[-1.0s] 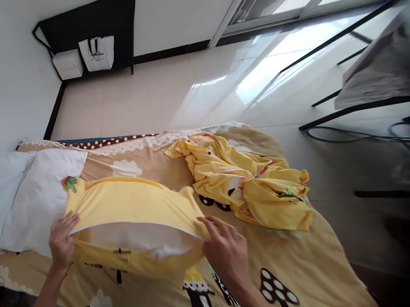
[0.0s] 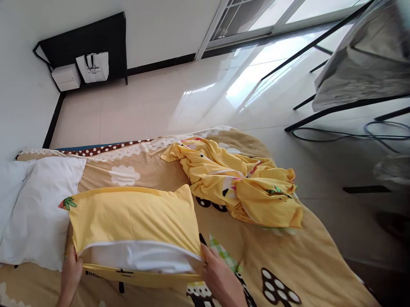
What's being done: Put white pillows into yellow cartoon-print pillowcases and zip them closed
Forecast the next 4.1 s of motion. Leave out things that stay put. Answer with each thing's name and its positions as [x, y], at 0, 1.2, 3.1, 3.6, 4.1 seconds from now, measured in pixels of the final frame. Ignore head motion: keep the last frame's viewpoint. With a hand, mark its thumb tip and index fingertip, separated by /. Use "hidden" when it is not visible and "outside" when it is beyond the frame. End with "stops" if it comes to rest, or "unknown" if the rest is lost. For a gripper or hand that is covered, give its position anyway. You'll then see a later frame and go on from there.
white pillow in yellow cartoon pillowcase: [135, 235] [130, 237] [138, 220] [144, 216] [140, 212]
left hand: [78, 254]/[79, 246] [84, 253]/[82, 242] [168, 202]/[171, 199] unknown
right hand: [204, 262]/[195, 243] [186, 234]/[188, 226] [192, 201]/[186, 198] [187, 199]/[185, 198] [182, 207]/[180, 204]

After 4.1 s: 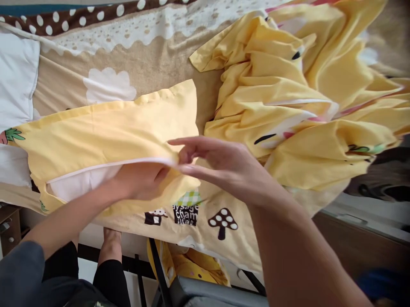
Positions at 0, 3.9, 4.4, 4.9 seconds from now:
white pillow in yellow cartoon pillowcase: [109, 149] [119, 166] [127, 151] [121, 164]
left hand: [161, 165]/[157, 153] [18, 167]/[29, 171] unknown
right hand: [185, 149]/[183, 142] [205, 189]/[197, 184] [94, 290]/[89, 285] [148, 190]/[143, 192]

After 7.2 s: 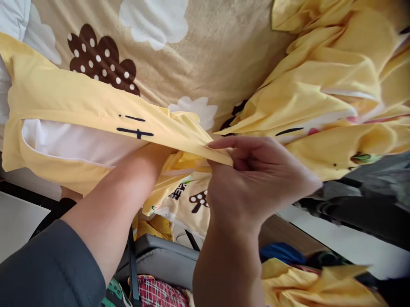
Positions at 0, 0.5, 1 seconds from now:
white pillow in yellow cartoon pillowcase: [99, 128] [100, 126] [119, 127]
right hand: [218, 154]/[209, 145] [199, 147]/[205, 134] [214, 103]/[202, 106]

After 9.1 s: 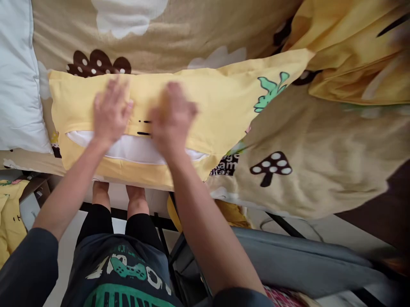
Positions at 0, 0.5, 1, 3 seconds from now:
white pillow in yellow cartoon pillowcase: [144, 126] [143, 131] [139, 128] [133, 151]
left hand: [120, 105]/[121, 87] [64, 111]/[62, 108] [119, 134]/[116, 116] unknown
right hand: [164, 111]/[170, 91] [245, 123]/[251, 117] [159, 139]/[174, 123] [224, 123]/[214, 125]

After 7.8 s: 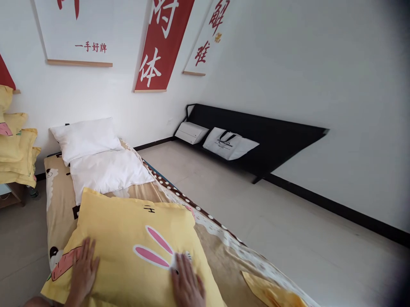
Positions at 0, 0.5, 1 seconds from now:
white pillow in yellow cartoon pillowcase: [135, 252] [133, 249] [133, 239]
left hand: [95, 257]/[93, 241] [77, 265]/[74, 252] [83, 260]/[81, 247]
right hand: [172, 273]/[176, 255] [186, 241]/[189, 234] [110, 222]/[112, 211]

